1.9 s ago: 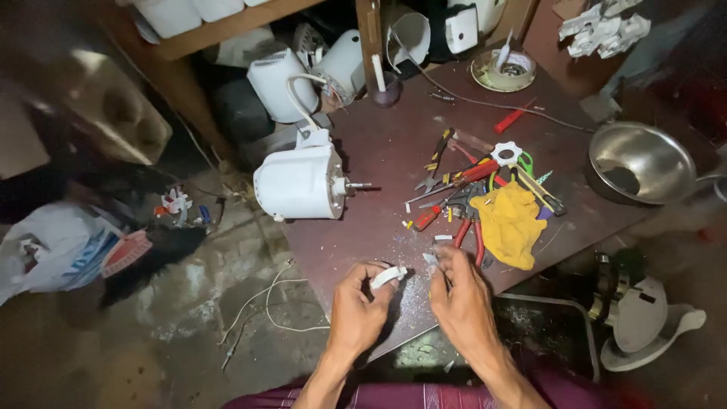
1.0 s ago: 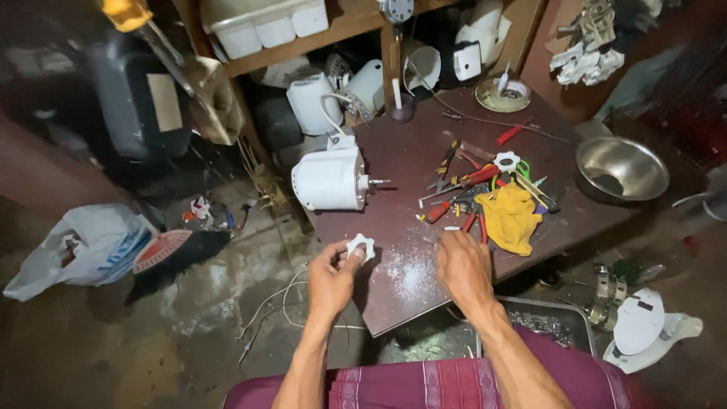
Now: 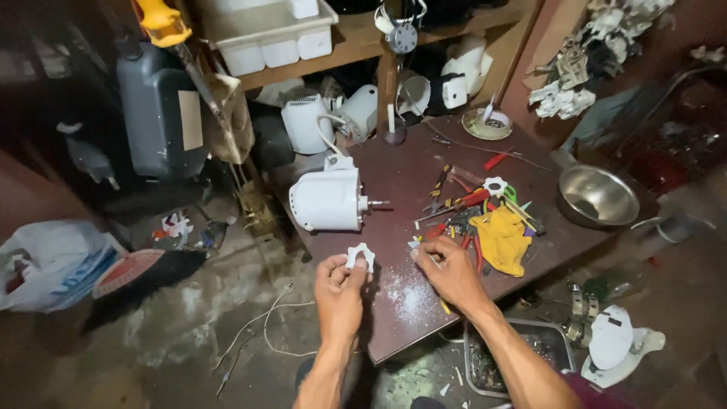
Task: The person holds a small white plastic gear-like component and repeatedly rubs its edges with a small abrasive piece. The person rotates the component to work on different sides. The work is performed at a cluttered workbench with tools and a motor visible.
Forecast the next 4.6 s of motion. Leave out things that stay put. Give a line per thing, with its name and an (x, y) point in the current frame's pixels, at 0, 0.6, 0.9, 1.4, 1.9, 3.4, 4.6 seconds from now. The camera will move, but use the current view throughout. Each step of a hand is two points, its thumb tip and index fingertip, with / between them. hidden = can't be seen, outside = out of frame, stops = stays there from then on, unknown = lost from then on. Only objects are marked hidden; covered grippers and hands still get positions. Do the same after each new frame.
white plastic gear-like ring: (360, 257) (409, 262) (388, 229) (410, 250) (418, 275) (430, 285) (435, 282)
small gray abrasive piece: (415, 243) (430, 276) (435, 261) (443, 239) (436, 262) (446, 281) (447, 284)
left hand: (361, 260)/(349, 259) (419, 273)/(408, 249) (417, 246)/(404, 231) (411, 263)/(406, 246) (421, 287)/(420, 272) (440, 287)/(433, 282) (452, 284)/(445, 281)
right hand: (416, 255)/(415, 253) (433, 272)/(445, 252) (430, 268)/(448, 240) (453, 256)/(444, 243) (446, 272)/(439, 256) (452, 288)/(447, 280) (455, 287)/(447, 282)

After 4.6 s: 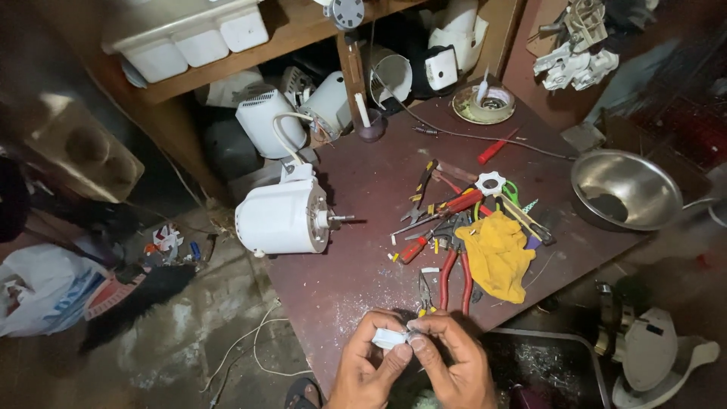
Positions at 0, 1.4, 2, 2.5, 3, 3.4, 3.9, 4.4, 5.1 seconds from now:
white plastic gear-like ring: (389, 339) (380, 333) (380, 327) stops
small gray abrasive piece: (411, 334) (400, 330) (400, 325) (396, 322) (399, 327) (396, 324) (397, 321) (397, 323) (399, 316)
left hand: (408, 343)/(404, 335) (401, 338)/(393, 333) (398, 330)/(392, 329) (394, 329)/(389, 323) (396, 331)/(393, 328) (396, 332)/(391, 327) (397, 330)/(392, 325) (397, 332)/(394, 325) (396, 327)/(397, 319)
right hand: (419, 340)/(413, 328) (405, 336)/(397, 331) (404, 328)/(398, 325) (402, 327)/(397, 321) (402, 330)/(403, 321) (402, 330)/(399, 324) (404, 327)/(404, 323) (404, 329)/(402, 325) (408, 324)/(402, 316)

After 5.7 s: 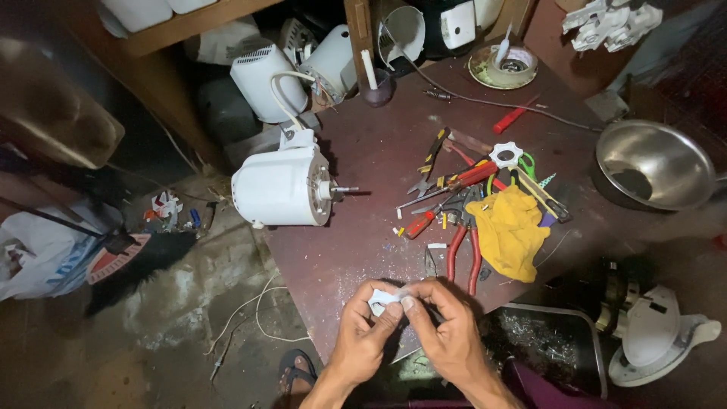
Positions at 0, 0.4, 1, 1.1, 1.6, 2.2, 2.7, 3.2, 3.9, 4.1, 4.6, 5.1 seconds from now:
left hand: (399, 304)/(401, 300) (399, 300)/(401, 281) (396, 300)/(404, 282) (396, 300)/(403, 283) (401, 302)/(406, 293) (398, 300)/(405, 290) (398, 304)/(405, 294) (398, 302)/(394, 288) (406, 304)/(406, 293) stops

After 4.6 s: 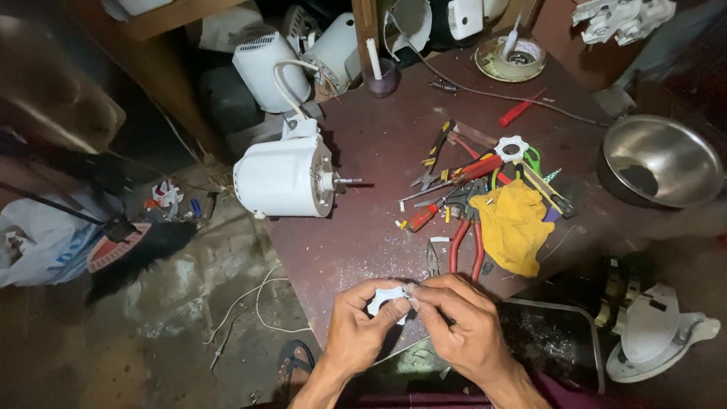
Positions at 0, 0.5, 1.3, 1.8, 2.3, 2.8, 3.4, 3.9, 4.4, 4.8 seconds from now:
white plastic gear-like ring: (387, 301) (388, 302) (388, 302) (388, 303) (391, 306) (383, 284) (401, 289) (398, 286) stops
small gray abrasive piece: (408, 294) (409, 296) (409, 298) (410, 300) (410, 305) (413, 284) (419, 282) (411, 287) stops
left hand: (409, 299)/(410, 291) (411, 305)/(412, 291) (409, 304)/(412, 291) (410, 305)/(414, 295) (415, 313)/(419, 298) (399, 290)/(404, 275) (404, 297)/(417, 272) (406, 300)/(406, 269) (403, 295)/(401, 266) (401, 291)/(403, 267)
right hand: (421, 300)/(413, 291) (416, 308)/(409, 296) (418, 305)/(412, 295) (417, 305)/(411, 294) (416, 310)/(408, 303) (424, 293)/(418, 278) (425, 292)/(420, 278) (416, 299)/(417, 290) stops

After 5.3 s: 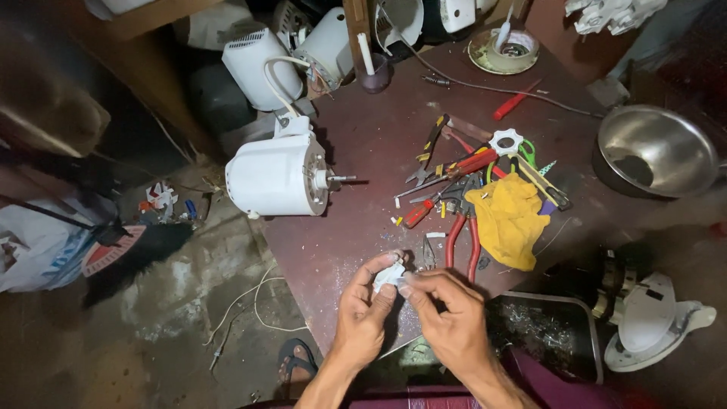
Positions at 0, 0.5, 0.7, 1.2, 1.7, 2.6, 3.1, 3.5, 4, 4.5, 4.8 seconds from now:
white plastic gear-like ring: (389, 277) (388, 275) (387, 275) (388, 274) (389, 276) (386, 278) (386, 277) (370, 279) (365, 277) (376, 289) (375, 293)
small gray abrasive piece: (402, 281) (408, 277) (409, 276) (411, 276) (401, 282) (409, 277) (419, 267) (405, 270) (411, 268) (409, 285) (405, 292)
left hand: (393, 286)/(395, 260) (393, 285)/(393, 260) (393, 284)/(391, 260) (394, 285)/(393, 260) (391, 284)/(395, 262) (392, 285)/(392, 268) (372, 271)/(386, 260) (400, 276)/(380, 273) (398, 273)/(383, 271) (397, 289)/(405, 291) (405, 295)/(387, 299)
right hand: (406, 290)/(407, 283) (415, 284)/(416, 278) (417, 283)/(417, 278) (415, 282)/(418, 278) (403, 292)/(405, 290) (412, 282)/(416, 288) (431, 272)/(428, 263) (418, 286)/(417, 262) (423, 285)/(420, 267) (423, 293)/(416, 283) (421, 298)/(415, 293)

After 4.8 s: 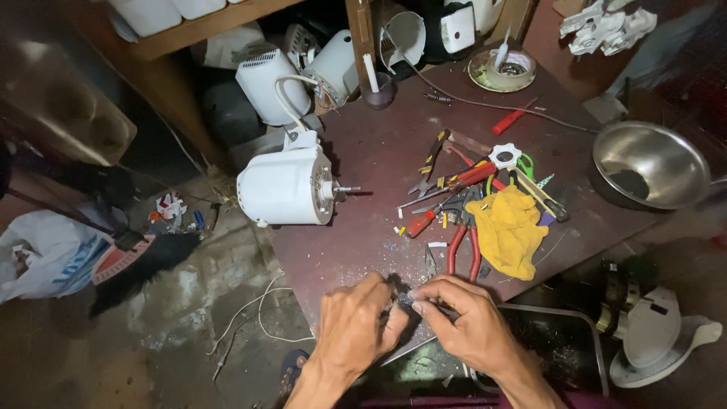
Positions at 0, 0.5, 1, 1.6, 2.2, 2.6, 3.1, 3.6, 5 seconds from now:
white plastic gear-like ring: (376, 299) (373, 305) (381, 299) (377, 302) (374, 305) (377, 298) (389, 280) (401, 281) (401, 287)
small gray abrasive piece: (406, 299) (413, 293) (412, 288) (409, 307) (422, 291) (416, 277) (424, 275) (421, 276) (418, 282)
left hand: (405, 301)/(388, 305) (381, 296)/(372, 309) (400, 291)/(401, 282) (404, 313)/(387, 314) (385, 299)/(375, 311) (370, 277)/(380, 277) (398, 301)/(395, 253) (406, 299)/(402, 267) (405, 290)/(415, 288)
right hand: (421, 304)/(415, 300) (435, 301)/(427, 292) (431, 298)/(428, 292) (419, 312)/(418, 309) (436, 300)/(433, 291) (426, 295)/(418, 281) (430, 290)/(434, 257) (425, 290)/(424, 276) (421, 294)/(417, 274)

